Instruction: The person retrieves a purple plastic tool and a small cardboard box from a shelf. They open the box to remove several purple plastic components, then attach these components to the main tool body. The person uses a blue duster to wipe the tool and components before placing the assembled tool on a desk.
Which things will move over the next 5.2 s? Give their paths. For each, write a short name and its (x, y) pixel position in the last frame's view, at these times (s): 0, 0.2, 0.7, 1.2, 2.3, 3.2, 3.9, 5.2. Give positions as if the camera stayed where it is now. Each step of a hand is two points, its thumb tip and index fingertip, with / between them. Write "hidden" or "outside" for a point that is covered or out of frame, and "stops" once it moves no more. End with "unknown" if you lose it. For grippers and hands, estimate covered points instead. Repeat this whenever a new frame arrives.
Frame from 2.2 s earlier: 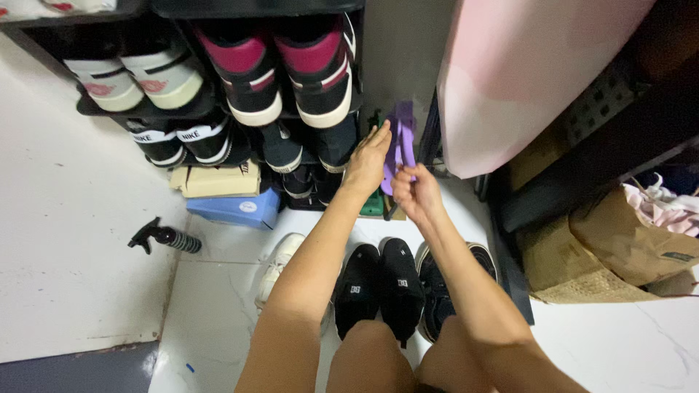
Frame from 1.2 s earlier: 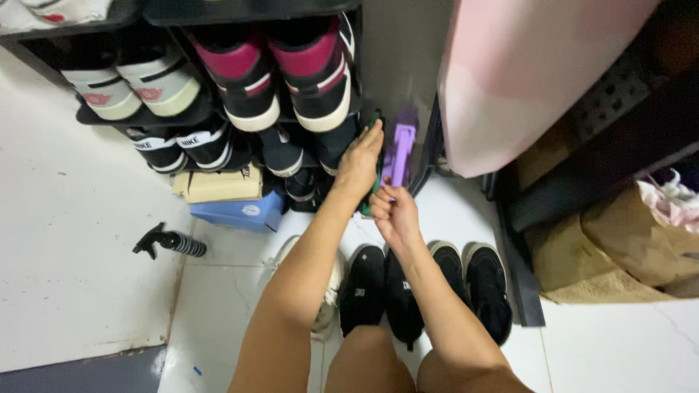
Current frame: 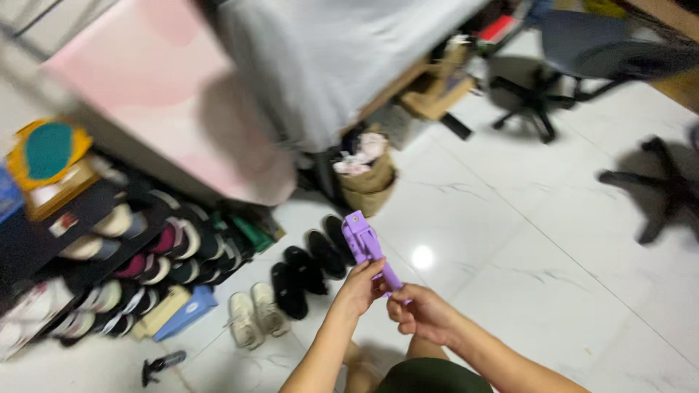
purple plastic press tool: (367, 249) (449, 252) (671, 192) outside outside outside outside outside
left hand: (382, 259)/(383, 262) (457, 262)/(455, 264) (632, 227)/(632, 229) (695, 105)/(686, 85) outside outside outside outside
right hand: (398, 294)/(386, 294) (481, 289)/(473, 294) (697, 250)/(676, 245) outside outside outside outside outside

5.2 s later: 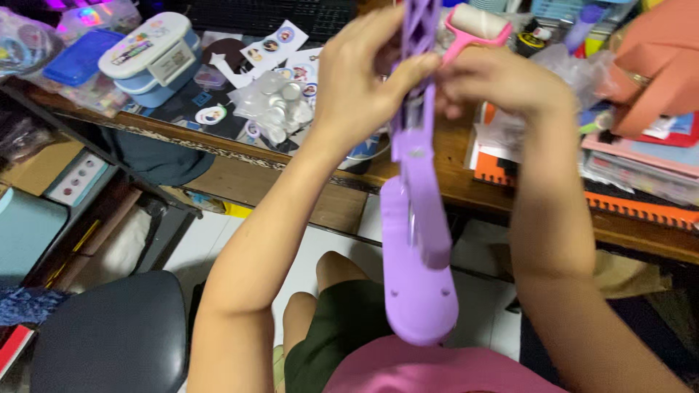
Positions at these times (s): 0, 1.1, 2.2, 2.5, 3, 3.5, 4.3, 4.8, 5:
purple plastic press tool: (417, 175) (459, 110) (444, 191) (444, 191) hidden hidden hidden hidden hidden
black office chair: (109, 336) (109, 336) (109, 336) (109, 336) (109, 336) outside outside outside outside
left hand: (438, 59)/(413, 15) (490, 7)/outside (405, 249)/(399, 234) (303, 345)/(295, 312) (213, 351)/(198, 335) (188, 372)/(166, 363) (186, 324)/(170, 323) (135, 319)/(117, 312) (133, 345)/(114, 334)
right hand: (455, 92)/(438, 85) (478, 40)/(501, 11) (473, 187)/(467, 183) (365, 257)/(352, 239) (281, 298)/(267, 282) (233, 300)/(221, 285) (193, 255)/(182, 247) (127, 214)/(113, 210) (140, 217)/(128, 215)

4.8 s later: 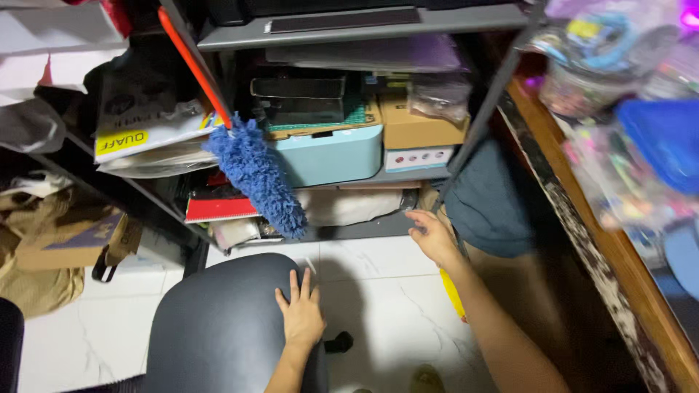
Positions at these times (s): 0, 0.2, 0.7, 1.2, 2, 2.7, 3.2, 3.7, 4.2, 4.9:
black office chair: (227, 327) (204, 353) (209, 343) stops
bundle of pink and gold rolls: (366, 187) (366, 187) (366, 187) (366, 187) (332, 204) (331, 227) (331, 229) (333, 225) (333, 227) (336, 219)
left hand: (319, 318)/(316, 289) (298, 339)/(297, 306) (321, 250)/(313, 239) (269, 240)/(269, 239) (299, 241)/(284, 248) (359, 243)/(343, 247) (360, 244)/(347, 252) (367, 252)/(346, 249) (376, 248)/(359, 241) (376, 242)/(361, 234)
right hand: (413, 232)/(409, 214) (409, 227)/(403, 213) (372, 215)/(369, 210) (330, 246)/(326, 237) (407, 194)/(403, 191) (374, 265)/(369, 261) (378, 256)/(374, 251) (378, 257)/(370, 251) (385, 169)/(383, 167) (384, 162)/(381, 161)

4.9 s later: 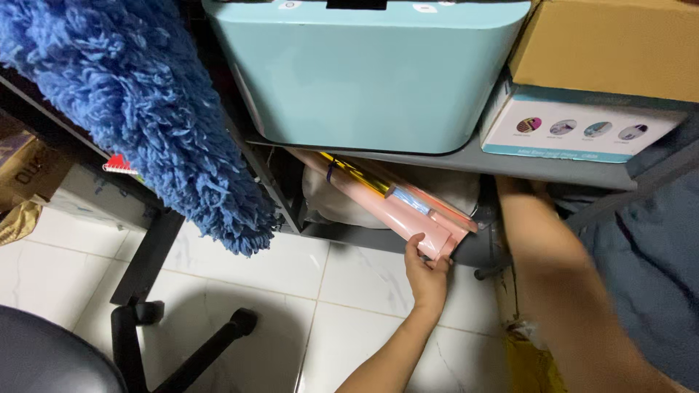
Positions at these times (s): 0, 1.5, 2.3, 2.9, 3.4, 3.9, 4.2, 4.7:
bundle of pink and gold rolls: (388, 199) (597, 179) stops
small cardboard box with purple sticker: hidden (414, 272) (370, 263) (361, 284) (329, 275) (336, 282) (329, 282) (369, 219)
left hand: (446, 257)/(422, 234) (384, 263)/(389, 254) (376, 301)/(365, 279) (357, 314)/(352, 292) (326, 301)/(322, 293) (336, 306)/(326, 298) (329, 309)/(317, 301) (373, 232)/(366, 226)
right hand: (497, 121)/(490, 117) (467, 293)/(427, 291) (422, 315)/(424, 294) (499, 122)/(497, 117) (488, 100)/(485, 97) (489, 95)/(486, 93) (496, 92)/(493, 91) (485, 93)/(481, 92)

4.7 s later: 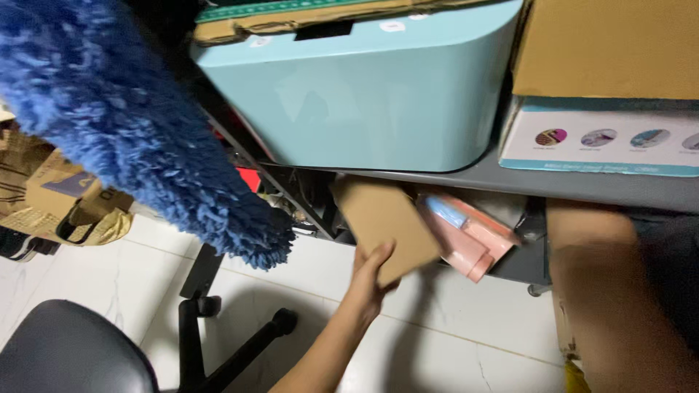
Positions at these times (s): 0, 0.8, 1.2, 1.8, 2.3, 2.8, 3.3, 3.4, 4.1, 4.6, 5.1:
small cardboard box with purple sticker: (388, 227) (416, 210) (393, 208) (497, 167) (538, 185) hidden hidden hidden hidden hidden (457, 259)
small cardboard box with purple sticker and round hole: hidden hidden (504, 209) (578, 371) (624, 357) hidden hidden hidden hidden hidden hidden
left hand: (389, 241)/(387, 234) (419, 207)/(400, 205) (400, 220)/(383, 211) (504, 126)/(504, 128) (504, 157)/(483, 150) unknown
right hand: (529, 81)/(526, 80) (531, 100)/(523, 101) (547, 208)/(524, 201) outside outside unknown

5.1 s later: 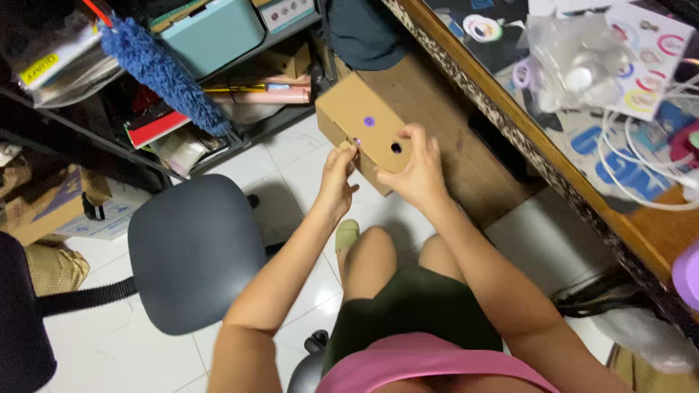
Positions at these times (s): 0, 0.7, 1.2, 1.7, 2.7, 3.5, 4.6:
small cardboard box with purple sticker and round hole: (365, 129) (221, 179) (229, 177) (239, 186) (204, 189) (202, 185) (210, 187)
blue fluffy duster with red handle: (162, 76) (162, 76) (175, 49) (169, 54) (268, 117) (272, 118) (278, 118)
left hand: (352, 148)/(352, 152) (215, 190)/(215, 189) (220, 187)/(220, 190) (233, 191)/(229, 193) (248, 192)/(204, 213) (248, 197)/(193, 210) (230, 228)/(189, 205)
right hand: (379, 171)/(404, 130) (254, 92)/(229, 80) outside (150, 0)/outside (324, 150)/(323, 143) (324, 150)/(326, 147) (333, 160)/(325, 151)

